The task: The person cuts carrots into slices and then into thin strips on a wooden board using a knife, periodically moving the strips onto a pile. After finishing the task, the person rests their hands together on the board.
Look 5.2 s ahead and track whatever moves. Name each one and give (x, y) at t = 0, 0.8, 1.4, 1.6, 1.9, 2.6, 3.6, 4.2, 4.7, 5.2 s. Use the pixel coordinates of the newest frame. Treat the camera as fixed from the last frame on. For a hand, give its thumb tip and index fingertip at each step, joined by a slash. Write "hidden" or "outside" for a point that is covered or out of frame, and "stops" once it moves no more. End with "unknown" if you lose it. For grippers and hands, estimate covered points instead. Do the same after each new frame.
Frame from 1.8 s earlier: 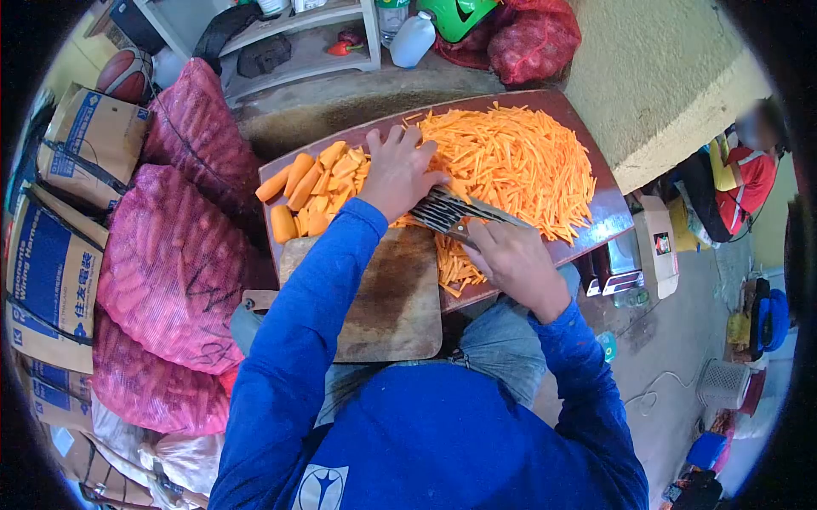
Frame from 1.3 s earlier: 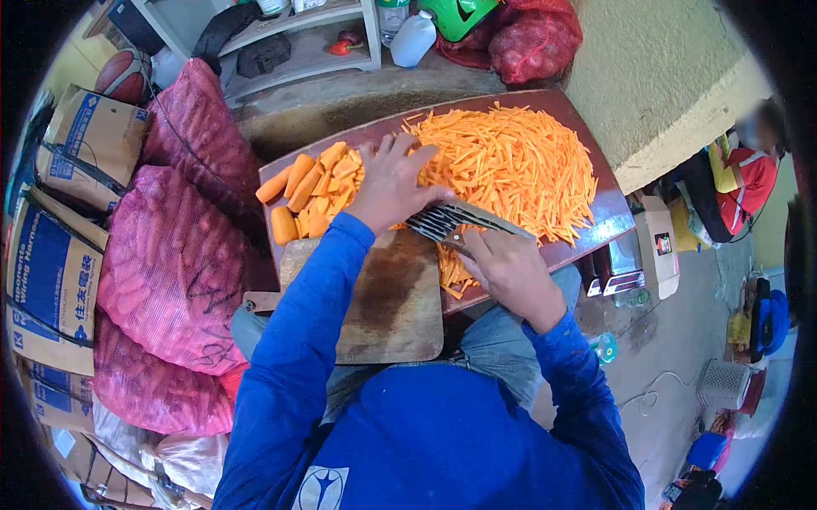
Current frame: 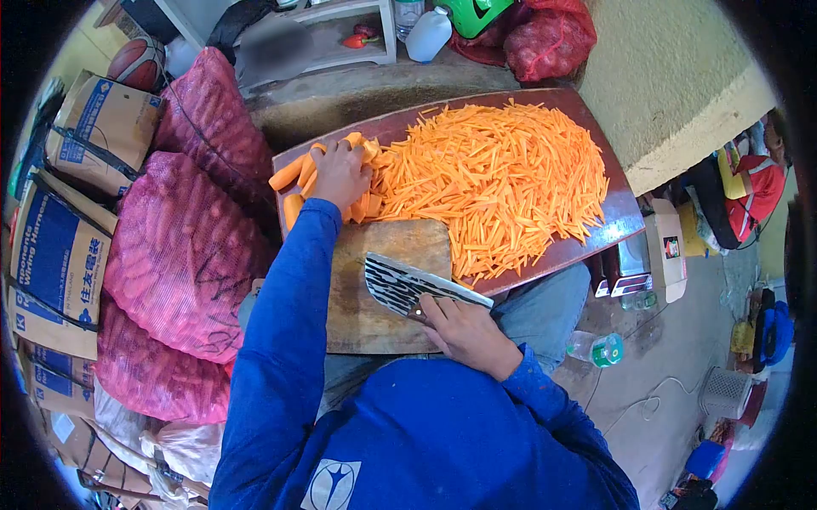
kitchen knife with patterned blade: (415, 289) (413, 289) (428, 284) (404, 300) (406, 310) (394, 304) (391, 313) (375, 301) (379, 310) (376, 308)
left hand: (365, 167)/(359, 156) (358, 169)/(357, 159) (392, 320)/(395, 304) (398, 324)/(395, 305) (400, 325)/(397, 306) (390, 324)/(391, 305) (388, 322)/(384, 309) stops
right hand: (428, 333)/(426, 299) (428, 333)/(424, 298) (455, 322)/(452, 292) (435, 340)/(430, 305) (434, 353)/(432, 316) (424, 344)/(421, 317) (423, 353)/(421, 327) (410, 342)/(407, 315) stops

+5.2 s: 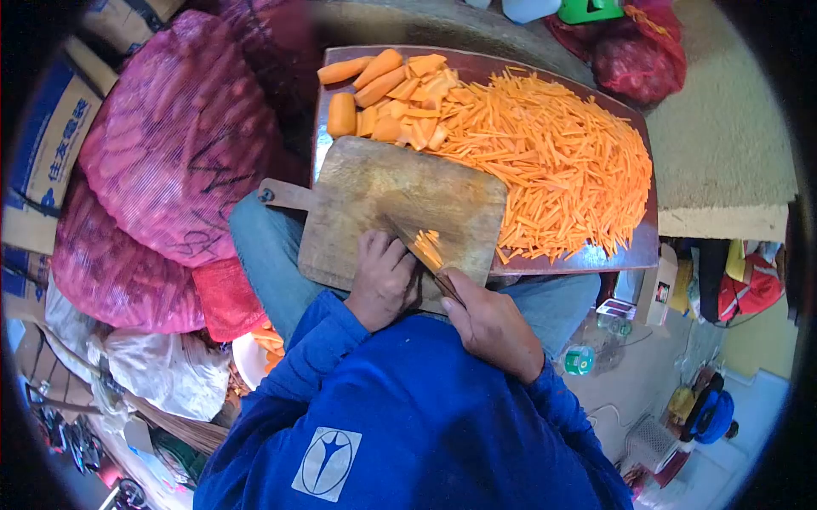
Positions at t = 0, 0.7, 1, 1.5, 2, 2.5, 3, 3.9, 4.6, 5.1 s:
kitchen knife with patterned blade: (419, 254) (421, 258) (432, 247) (482, 216) (505, 225) (469, 235) (467, 238) (462, 235) (457, 259) (435, 260)
short piece of sliced carrot: (428, 249) (427, 248) (428, 250) (485, 196) hidden hidden hidden hidden hidden hidden
longer piece of sliced carrot: hidden hidden hidden hidden hidden hidden hidden (435, 73) (413, 235) (413, 234)
left hand: (413, 274)/(418, 256) (413, 276)/(415, 257) (411, 262)/(411, 253) (409, 264)/(400, 269) (412, 255)/(410, 253) (432, 136)/(441, 112) (446, 89)/(457, 59) (432, 83)/(442, 76) (415, 268)/(420, 251) (407, 271)/(414, 246)
right hand: (445, 306)/(446, 274) (445, 305)/(448, 276) (456, 303)/(454, 273) (501, 262)/(499, 239) (518, 256)/(524, 230) (472, 285)/(482, 248) (464, 289)/(477, 257) (463, 289)/(472, 253) (481, 299)/(483, 264) (459, 310)/(459, 271)

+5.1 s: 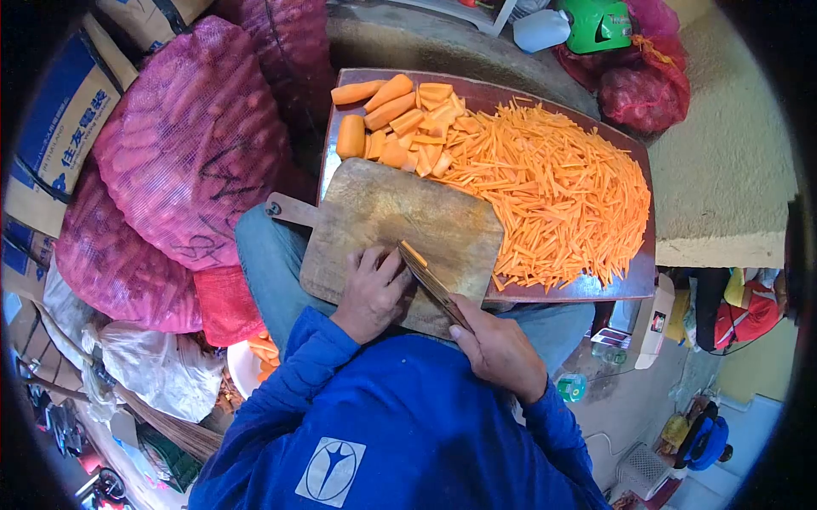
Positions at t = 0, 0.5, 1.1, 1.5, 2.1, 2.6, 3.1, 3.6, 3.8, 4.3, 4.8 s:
kitchen knife with patterned blade: (431, 283) (424, 276) (423, 273) (409, 254) (420, 270) (426, 282) (405, 261) (422, 281) stops
longer piece of sliced carrot: (412, 258) (412, 256) (413, 254) (403, 244) (411, 256) stops
right hand: (452, 333)/(454, 295) (450, 327)/(450, 293) (446, 321)/(449, 287) (434, 303)/(432, 270) (441, 315)/(441, 286) (447, 327)/(447, 295) (428, 304)/(427, 274) (444, 326)/(444, 293) stops

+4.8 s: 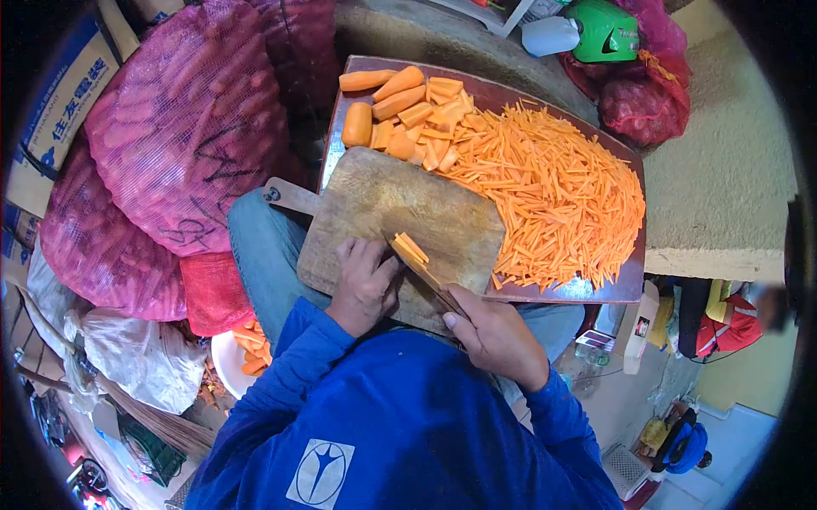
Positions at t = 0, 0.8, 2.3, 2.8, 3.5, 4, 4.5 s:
kitchen knife with patterned blade: (423, 273) (402, 257) (404, 267) (418, 269) (548, 196) (545, 257) (471, 276)
left hand: (396, 278)/(401, 261) (389, 277)/(396, 259) (388, 274)/(388, 266) (385, 266)/(384, 261) (408, 260)/(406, 257) (533, 203)/(539, 179) (451, 151)/(456, 131)
right hand: (444, 319)/(445, 287) (428, 304)/(427, 272) (429, 308)/(425, 282) (445, 310)/(441, 284) (556, 255)/(563, 233) (534, 296)/(551, 280) (469, 318)/(487, 291)

